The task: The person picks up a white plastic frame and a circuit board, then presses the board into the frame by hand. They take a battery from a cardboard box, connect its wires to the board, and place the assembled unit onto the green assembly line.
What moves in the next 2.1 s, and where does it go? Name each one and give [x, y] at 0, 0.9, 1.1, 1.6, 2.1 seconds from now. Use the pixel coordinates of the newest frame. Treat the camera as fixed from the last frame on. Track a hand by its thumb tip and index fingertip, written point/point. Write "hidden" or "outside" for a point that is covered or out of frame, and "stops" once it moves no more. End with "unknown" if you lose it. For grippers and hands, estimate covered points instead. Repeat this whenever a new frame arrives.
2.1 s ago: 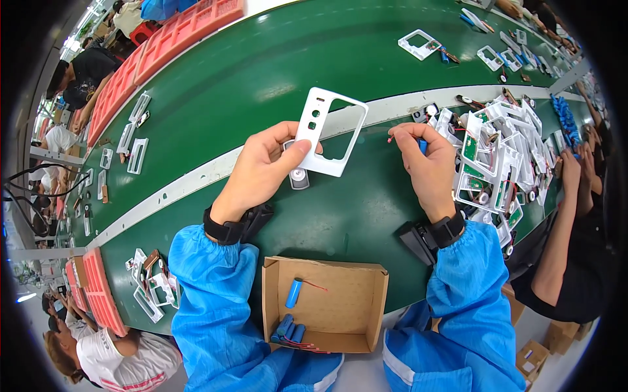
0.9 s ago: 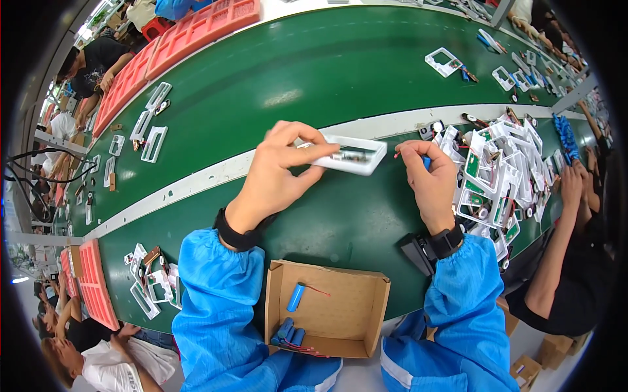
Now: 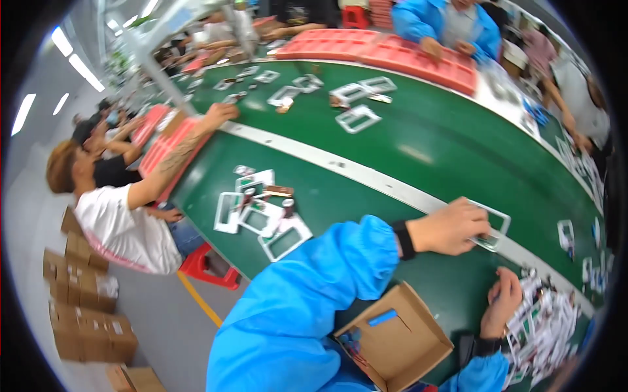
white plastic frame with circuit board: [486, 225] [485, 201] [471, 212] [459, 219] [454, 219]
left hand: [470, 240]/[481, 237] [474, 221]/[487, 218] [463, 226]/[478, 225] [458, 239]/[469, 231] [456, 241]/[463, 230]

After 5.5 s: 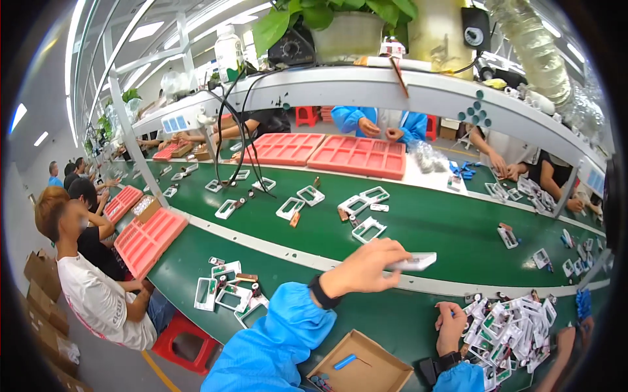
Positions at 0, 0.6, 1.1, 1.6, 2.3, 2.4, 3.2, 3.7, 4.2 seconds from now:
white plastic frame with circuit board: [410, 261] [184, 80] [201, 87] hidden hidden hidden hidden hidden hidden
white plastic frame with circuit board: [368, 230] [368, 230] [368, 230] [368, 230] [412, 280] [416, 298] stops
left hand: [397, 279]/[407, 266] [173, 93]/[167, 81] [190, 99]/[196, 85] [190, 96]/[191, 88] [405, 299]/[404, 293] [411, 319]/[411, 312] [404, 313]/[412, 306] [414, 307]/[420, 303] [411, 312]/[415, 308]
right hand: [445, 301]/[439, 305] [443, 301]/[439, 303] [444, 304]/[440, 307] [436, 303]/[434, 305] [434, 297]/[432, 298] [434, 298]/[432, 298] [420, 310]/[422, 310] stops

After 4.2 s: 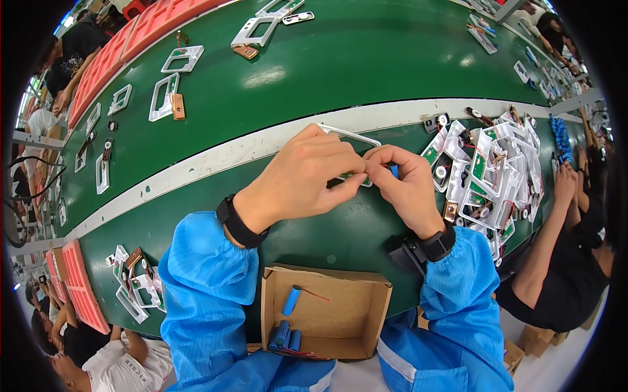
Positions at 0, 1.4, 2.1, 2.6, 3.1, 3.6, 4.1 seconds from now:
white plastic frame with circuit board: [351, 154] [349, 153] [350, 153] [347, 162] [347, 165] [344, 166] [339, 163]
blue battery with wires: [394, 171] [389, 170] [392, 169] [382, 171] [378, 174] stops
left hand: [347, 182]/[350, 175] [343, 183]/[349, 171] [342, 183]/[348, 172] [337, 190]/[344, 178] [341, 192]/[342, 179] stops

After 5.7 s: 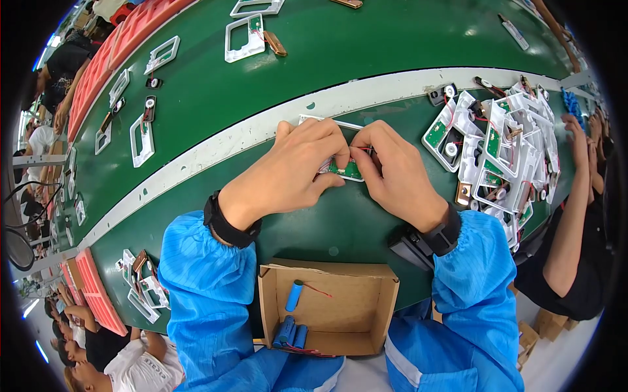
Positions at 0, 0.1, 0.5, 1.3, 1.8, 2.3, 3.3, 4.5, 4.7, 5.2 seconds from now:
white plastic frame with circuit board: [336, 147] [337, 145] [341, 131] hidden hidden hidden hidden hidden hidden hidden
white frame with board and brown speaker: [244, 38] [244, 38] [244, 38] [244, 38] [244, 38] [294, 12] [341, 152] stops
blue battery with wires: hidden hidden [408, 138] [403, 136] [412, 146] [403, 135] [393, 143] [382, 161] [382, 162] [379, 166]
left hand: [334, 183]/[335, 165] [338, 182]/[337, 163] [343, 169]/[338, 155] unknown
right hand: [358, 151]/[360, 146] [360, 150]/[361, 144] [379, 125]/[377, 128] [369, 121]/[369, 125] [377, 129]/[375, 132] [376, 120]/[374, 122] [363, 133]/[364, 133] [367, 158]/[370, 159] stops

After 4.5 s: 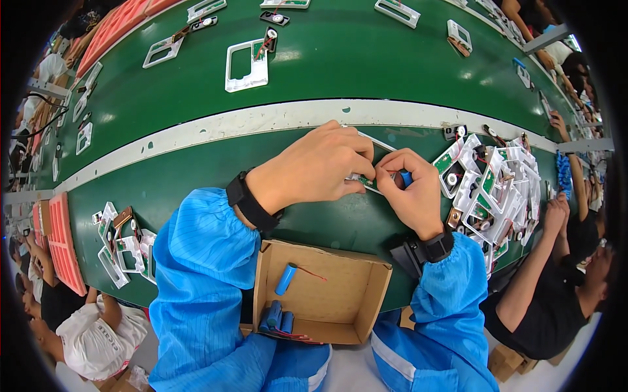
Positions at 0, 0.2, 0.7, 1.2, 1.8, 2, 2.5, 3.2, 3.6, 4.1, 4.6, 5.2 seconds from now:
white frame with board and brown speaker: [365, 162] [364, 162] [366, 162] [365, 163] [366, 164] [369, 162] [367, 165] [213, 86] [215, 64] stops
white frame with board and speaker: [246, 66] [246, 66] [246, 66] [246, 66] [246, 66] [246, 66] [246, 66] [246, 66] [246, 66] [350, 128] [367, 158] [367, 158]
blue battery with wires: [407, 178] [406, 179] [405, 182] [403, 181] [403, 181] [411, 172] [404, 167] [366, 78] [327, 15] stops
blue battery with wires: [286, 279] [286, 279] [286, 279] [286, 279] [286, 279] [286, 279] [286, 279] [286, 279] [285, 281] [289, 286] [417, 170] hidden
left hand: [355, 190]/[364, 180] [355, 191]/[364, 180] [354, 191]/[362, 182] [353, 190]/[360, 180] [352, 190]/[360, 181] [353, 189]/[362, 178] [357, 191]/[363, 184] [235, 54]/[227, 50] [308, 63]/[291, 67] [323, 112]/[318, 109] [388, 152]/[390, 148] [396, 145]/[404, 137]
right hand: [379, 173]/[382, 174] [379, 172]/[383, 174] [379, 175]/[384, 177] [378, 174]/[379, 172] [376, 175]/[378, 174] [389, 173]/[393, 164] [380, 197]/[380, 180] [330, 284]/[332, 276] [310, 276]/[296, 252] [318, 274]/[314, 269] [441, 146]/[434, 154] [412, 147]/[400, 156]

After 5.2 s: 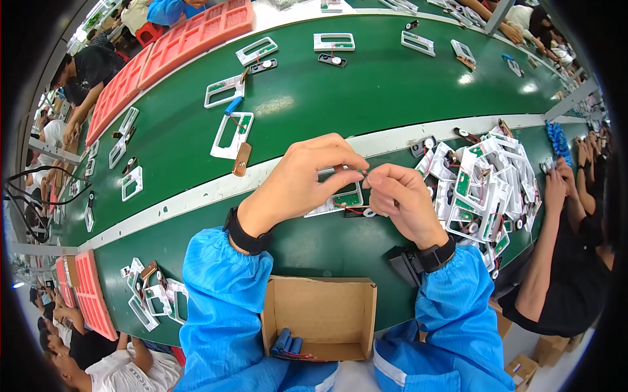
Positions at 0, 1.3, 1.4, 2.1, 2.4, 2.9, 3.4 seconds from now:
white frame with board and speaker: [336, 194] [348, 190] [348, 190] [339, 186] stops
blue battery with wires: hidden [384, 190] [384, 190] [375, 195] [374, 194] [372, 196] [374, 180]
left hand: [356, 177]/[361, 168] [355, 205]/[348, 181] [354, 206]/[349, 181] [338, 214]/[340, 195] [339, 212]/[340, 197] stops
right hand: [375, 174]/[366, 185] [359, 186]/[360, 183] [359, 186]/[360, 183] [355, 192]/[359, 189] [356, 193]/[359, 190] [355, 196]/[357, 193] [360, 213]/[355, 200]

